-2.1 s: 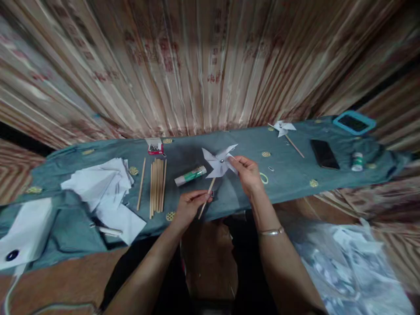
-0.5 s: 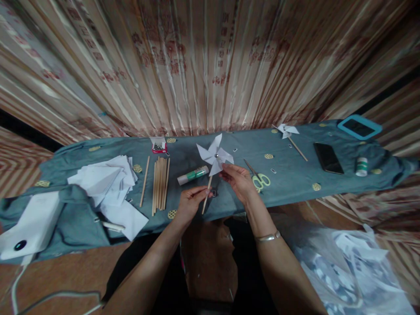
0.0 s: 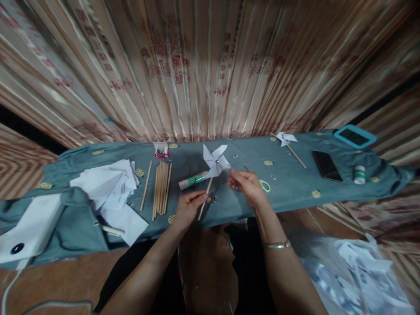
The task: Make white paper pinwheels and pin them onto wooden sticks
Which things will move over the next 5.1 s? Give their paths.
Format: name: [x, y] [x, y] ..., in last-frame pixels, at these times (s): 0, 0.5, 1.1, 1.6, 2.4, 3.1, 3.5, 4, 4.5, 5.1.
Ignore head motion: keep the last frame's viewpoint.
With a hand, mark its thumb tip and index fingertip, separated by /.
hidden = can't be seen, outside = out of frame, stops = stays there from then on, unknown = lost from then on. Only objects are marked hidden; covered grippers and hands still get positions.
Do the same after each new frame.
white paper pinwheel on a wooden stick: [215, 166] [226, 177] [226, 177] [225, 175] [225, 173] [221, 165] [218, 165] [210, 175] [215, 176] [220, 174]
left hand: [211, 194]/[209, 192] [219, 204]/[218, 202] [220, 204]/[218, 202] [219, 202]/[217, 200] [220, 201]/[218, 198] [218, 194]/[217, 192] [219, 195]/[216, 192] [206, 211]/[203, 206] [211, 207]/[210, 203] [216, 206]/[215, 201]
right hand: [229, 169]/[228, 181] [237, 170]/[236, 171] [237, 170]/[236, 171] [237, 171]/[237, 173] [235, 171]/[236, 173] [227, 174]/[228, 182] [248, 168]/[245, 175] [239, 169]/[235, 172] [231, 167]/[227, 171] [231, 169]/[229, 171]

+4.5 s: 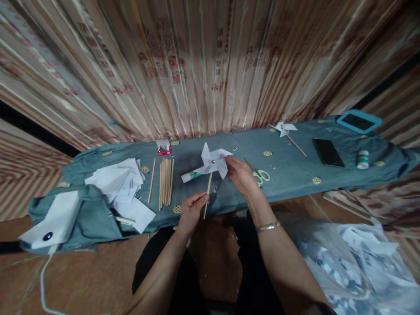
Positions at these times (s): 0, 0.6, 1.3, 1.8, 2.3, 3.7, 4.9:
white paper pinwheel on a wooden stick: [213, 166] [217, 164] [208, 163] [204, 161] [201, 161] [213, 163] [217, 165]
left hand: [210, 195]/[210, 192] [215, 194]/[215, 190] [208, 193]/[206, 189] [206, 192]/[204, 188] [204, 191]/[203, 186] [214, 193]/[211, 189] [216, 196]/[213, 192]
right hand: [227, 156]/[224, 161] [227, 159]/[226, 161] [220, 161]/[221, 164] [213, 163]/[215, 164] [207, 165]/[207, 170] [225, 164]/[227, 165] [231, 154]/[229, 160]

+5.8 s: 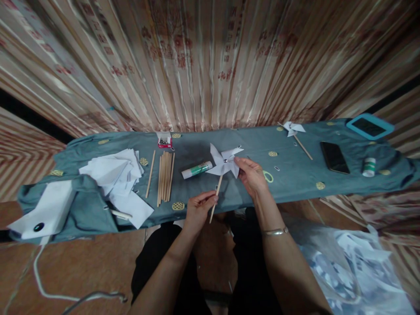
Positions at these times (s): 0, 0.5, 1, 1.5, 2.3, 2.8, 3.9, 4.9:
white paper pinwheel on a wooden stick: [224, 165] [223, 166] [223, 163] [224, 163] [233, 165] [237, 166] [229, 163] [229, 159]
right hand: [235, 159]/[235, 162] [236, 161]/[237, 166] [230, 166]/[232, 170] [226, 168]/[227, 174] [253, 156]/[248, 159] [244, 160]/[242, 165] [239, 165]/[239, 168] [224, 174]/[227, 182]

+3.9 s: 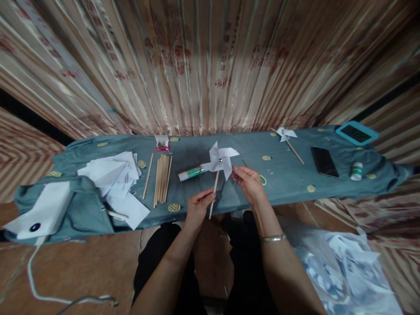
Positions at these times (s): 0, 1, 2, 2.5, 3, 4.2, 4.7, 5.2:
white paper pinwheel on a wooden stick: [220, 164] [220, 163] [255, 135] [283, 135] [283, 136] [278, 139] stops
left hand: [218, 194]/[215, 189] [218, 191]/[216, 187] [244, 201]/[243, 197] unknown
right hand: [233, 168]/[233, 170] [218, 176]/[221, 184] [258, 150]/[259, 152] [284, 144]/[288, 146] [283, 149]/[288, 149] [209, 173]/[212, 165] stops

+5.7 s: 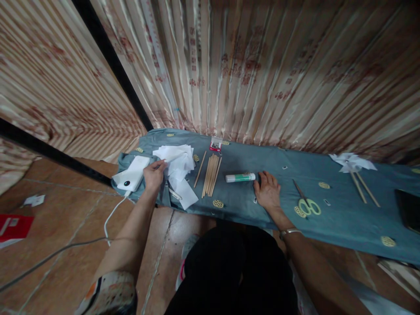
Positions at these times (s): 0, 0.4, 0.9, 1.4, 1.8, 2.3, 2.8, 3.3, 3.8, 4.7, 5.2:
square sheet of white paper: [171, 156] [192, 157] [282, 190] [272, 195] [266, 195] [265, 196] [264, 196] [266, 198] [270, 202] [288, 202] [275, 202]
left hand: [166, 163]/[166, 163] [185, 163]/[183, 161] [262, 200]/[267, 202] [259, 204]/[264, 201] [244, 201]/[249, 196] [247, 202]/[250, 195] [256, 226]/[263, 210] [251, 222]/[261, 211] [251, 223]/[262, 210] [269, 207]/[279, 202] [258, 206]/[259, 207]
right hand: [256, 181]/[259, 173] [256, 181]/[259, 173] [295, 189]/[291, 182] [265, 207]/[263, 206] [268, 201]/[265, 202] [267, 200]/[267, 202] [267, 200]/[267, 202] [269, 203]/[272, 196] [284, 209]/[277, 201] [281, 211]/[277, 210] [277, 213]/[264, 201]

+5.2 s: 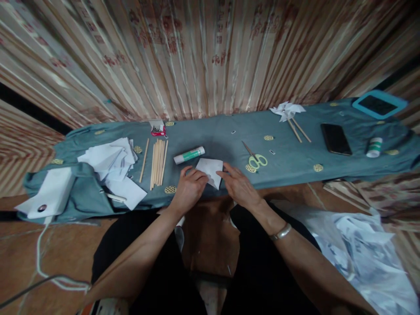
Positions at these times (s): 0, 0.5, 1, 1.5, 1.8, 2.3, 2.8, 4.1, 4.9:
square sheet of white paper: [211, 171] [207, 176] [202, 177] [203, 174] [203, 175] [203, 175] [204, 175] [203, 176] [178, 187]
left hand: [207, 180]/[210, 181] [199, 187]/[201, 187] [193, 183]/[195, 175] [205, 198]/[210, 182] [205, 200]/[208, 182] [205, 200]/[208, 181] [200, 200]/[206, 182] [184, 205]/[183, 186] [182, 194]/[184, 199]
right hand: [227, 180]/[214, 173] [217, 184]/[213, 183] [212, 177]/[215, 181] [211, 175]/[216, 181] [212, 175]/[216, 180] [211, 174]/[216, 179] [214, 178]/[217, 179] [218, 177]/[218, 177] [195, 185]/[196, 187]

